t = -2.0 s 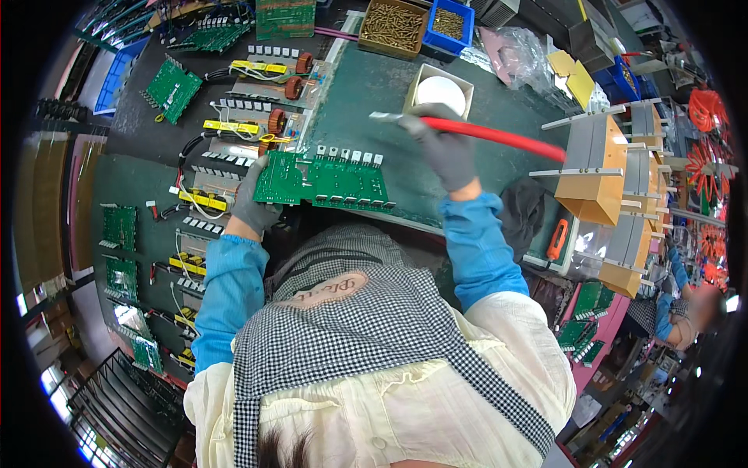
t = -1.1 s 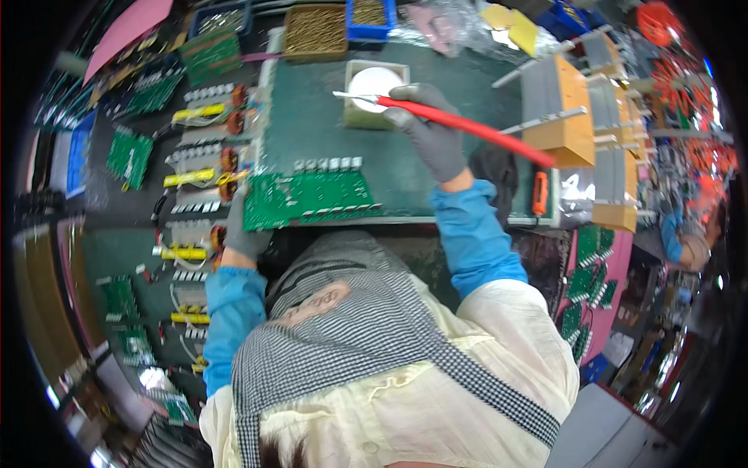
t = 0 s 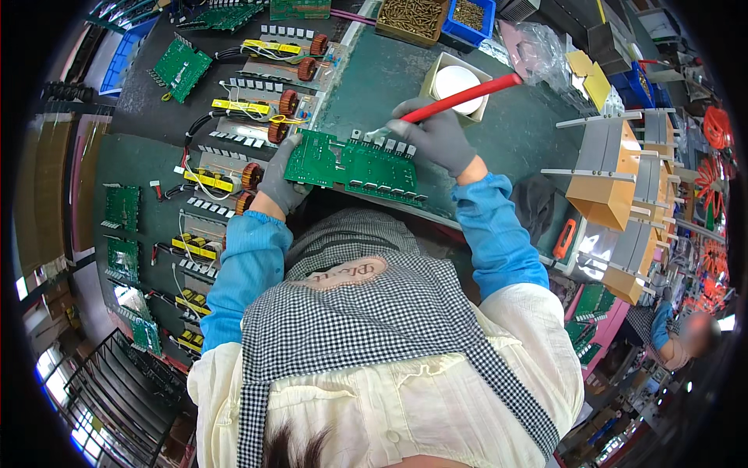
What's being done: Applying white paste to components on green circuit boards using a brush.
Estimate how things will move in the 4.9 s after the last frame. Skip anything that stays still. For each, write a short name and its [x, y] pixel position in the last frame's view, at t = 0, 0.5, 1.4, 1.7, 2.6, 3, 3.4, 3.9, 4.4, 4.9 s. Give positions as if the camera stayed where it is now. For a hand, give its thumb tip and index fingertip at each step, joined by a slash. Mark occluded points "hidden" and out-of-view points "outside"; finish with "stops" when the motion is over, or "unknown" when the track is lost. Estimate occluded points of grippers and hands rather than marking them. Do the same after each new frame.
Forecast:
red-handled brush: [450, 102] [437, 101] [422, 96] [424, 105] [550, 120] [526, 142] [538, 154] [568, 193] [486, 110] [487, 149]
green circuit board: [353, 165] [354, 165] [355, 164] [357, 167] [126, 132] [119, 156] [130, 153] stops
green circuit board: [182, 68] [182, 68] [182, 68] [182, 68] [182, 68] [182, 68] [182, 68] [189, 58] [207, 68] [350, 137]
left hand: [298, 136]/[311, 140] [298, 134]/[309, 140] [300, 131]/[315, 134] [301, 134]/[317, 137] [149, 152]/[160, 127] [131, 159]/[132, 146] [151, 127]/[171, 114] [176, 76]/[181, 82] [209, 131]/[222, 116] [323, 171]/[333, 159]
right hand: [390, 126]/[395, 120] [383, 121]/[390, 113] [373, 122]/[379, 114] [374, 127]/[380, 116] [529, 96]/[518, 83] [488, 119]/[490, 104] [498, 123]/[499, 111] [534, 147]/[543, 141] [463, 94]/[472, 88] [464, 118]/[479, 103]

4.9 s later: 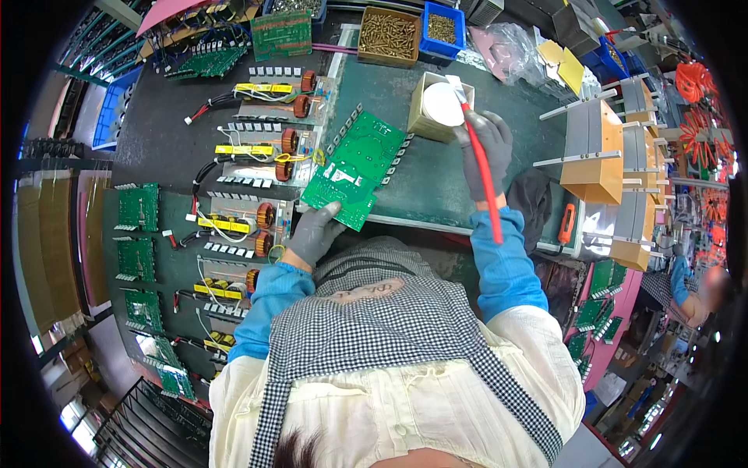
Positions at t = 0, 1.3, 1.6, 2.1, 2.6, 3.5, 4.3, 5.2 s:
red-handled brush: [480, 158] [453, 165] [455, 158] [467, 157] [452, 178] [445, 197] [519, 162] [469, 180]
green circuit board: [356, 167] [347, 184] [345, 185] [346, 186] [346, 185] [348, 186] [349, 176] [345, 175]
left hand: [333, 202]/[340, 188] [334, 213]/[326, 201] [335, 214]/[327, 202] [335, 215]/[327, 203] [336, 214]/[328, 202] [339, 213]/[332, 202] [340, 205]/[334, 197] [342, 201]/[334, 192]
right hand: [455, 133]/[466, 116] [407, 163]/[415, 164] [413, 158]/[421, 161] [421, 157]/[429, 158] [408, 178]/[417, 178] [400, 193]/[408, 193] [458, 136]/[466, 129] [409, 174]/[416, 171]

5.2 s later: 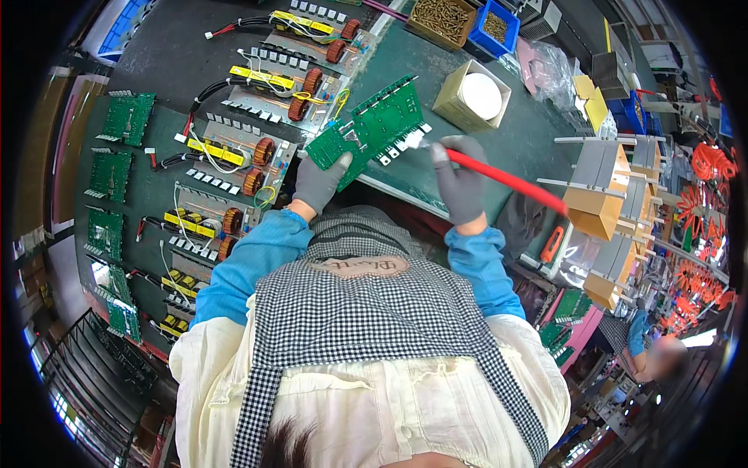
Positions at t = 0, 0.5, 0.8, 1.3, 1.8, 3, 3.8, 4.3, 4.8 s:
red-handled brush: [491, 172] [456, 155] [458, 163] [453, 177] [446, 177] [525, 158] [448, 100] [441, 102] [445, 110]
green circuit board: [368, 130] [368, 130] [368, 131] [367, 132] [369, 129] [364, 157] stops
right hand: [434, 148]/[441, 148] [410, 147]/[419, 153] [409, 149]/[420, 156] [402, 160]/[411, 168] [405, 163]/[417, 164] [479, 132]/[485, 121] [390, 122]/[398, 116] [398, 119]/[405, 113] [404, 128]/[410, 119]

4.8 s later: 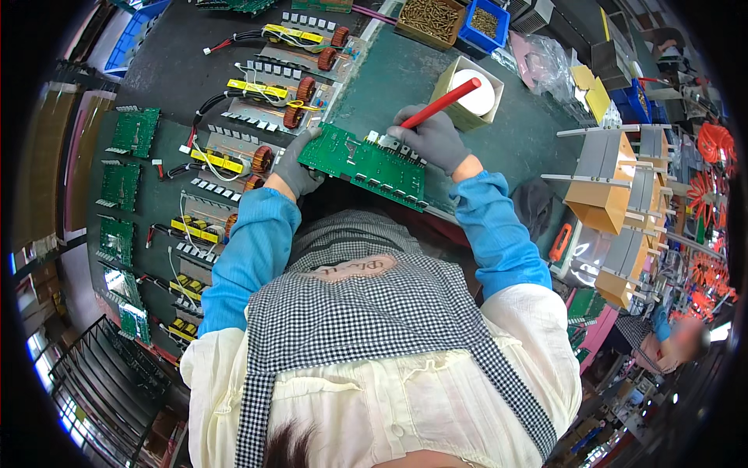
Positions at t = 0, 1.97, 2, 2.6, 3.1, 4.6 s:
red-handled brush: [435, 108] [500, 142] [502, 146] [491, 132] [483, 126] [493, 135]
green circuit board: [365, 163] [381, 152] [381, 151] [371, 157] stops
left hand: [317, 134]/[323, 138] [341, 153]/[343, 133] [343, 149]/[345, 130] [334, 147]/[335, 131] [336, 142]/[341, 134] [334, 139]/[336, 130]
right hand: [395, 128]/[401, 120] [480, 102]/[488, 92] [482, 105]/[489, 95] [443, 138]/[445, 134] [438, 135]/[441, 127] [456, 147]/[459, 141]

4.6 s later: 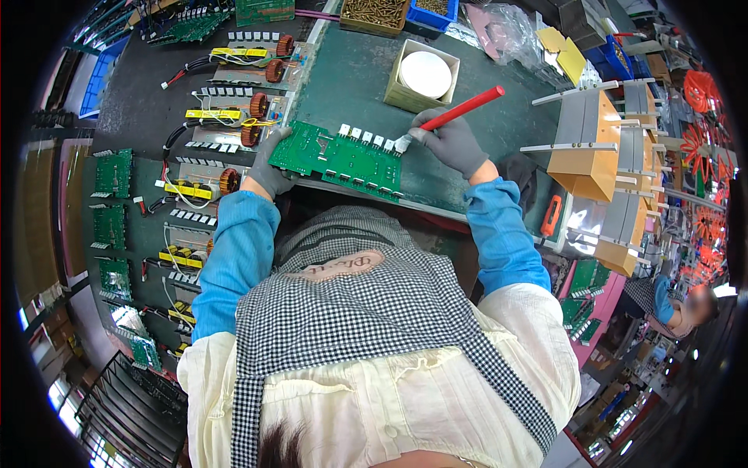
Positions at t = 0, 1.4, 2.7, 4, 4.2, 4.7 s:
red-handled brush: [452, 113] [534, 127] [547, 140] [488, 130] [476, 136] [429, 106]
green circuit board: [338, 158] [133, 112] hidden [130, 119] stops
green circuit board: [192, 27] [192, 27] [137, 78] [337, 130] [318, 128] [310, 134]
left hand: [297, 147]/[299, 137] [142, 117]/[146, 107] [128, 100]/[136, 98] [310, 152]/[315, 139] [297, 162]/[295, 148] [290, 171]/[282, 163]
right hand: [414, 133]/[417, 126] [526, 112]/[517, 102] [520, 111]/[521, 102] [451, 99]/[463, 90] [428, 107]/[432, 104] [385, 108]/[393, 111]

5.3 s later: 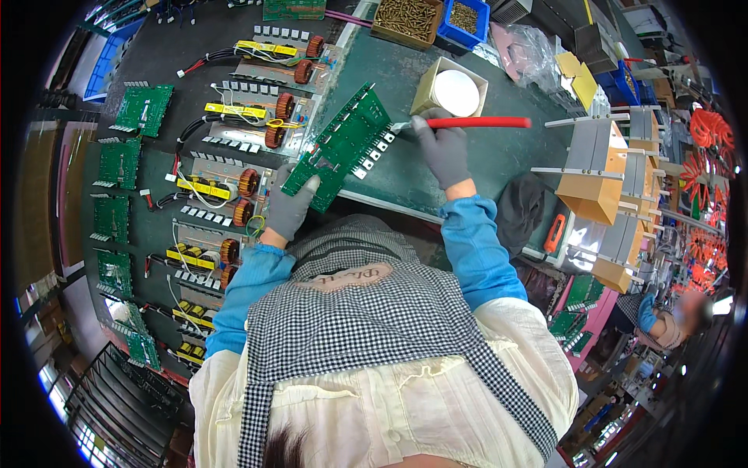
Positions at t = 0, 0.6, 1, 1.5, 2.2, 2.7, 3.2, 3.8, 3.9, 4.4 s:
red-handled brush: [463, 123] [455, 119] [455, 126] [447, 140] [444, 153] [437, 154] [506, 120] [495, 171] [486, 161] [450, 143]
left hand: [316, 180]/[305, 168] [316, 179]/[306, 169] [315, 178]/[306, 169] [316, 179]/[306, 170] [318, 181]/[307, 171] [320, 181]/[309, 170] [326, 177]/[321, 168] [329, 178]/[319, 167] stops
right hand: [417, 121]/[425, 123] [415, 120]/[422, 123] [414, 129]/[422, 129] [405, 137]/[414, 135] [401, 151]/[410, 148] [397, 151]/[406, 144] [470, 104]/[473, 95] [452, 136]/[459, 124] [433, 142]/[440, 136] [399, 145]/[408, 143]

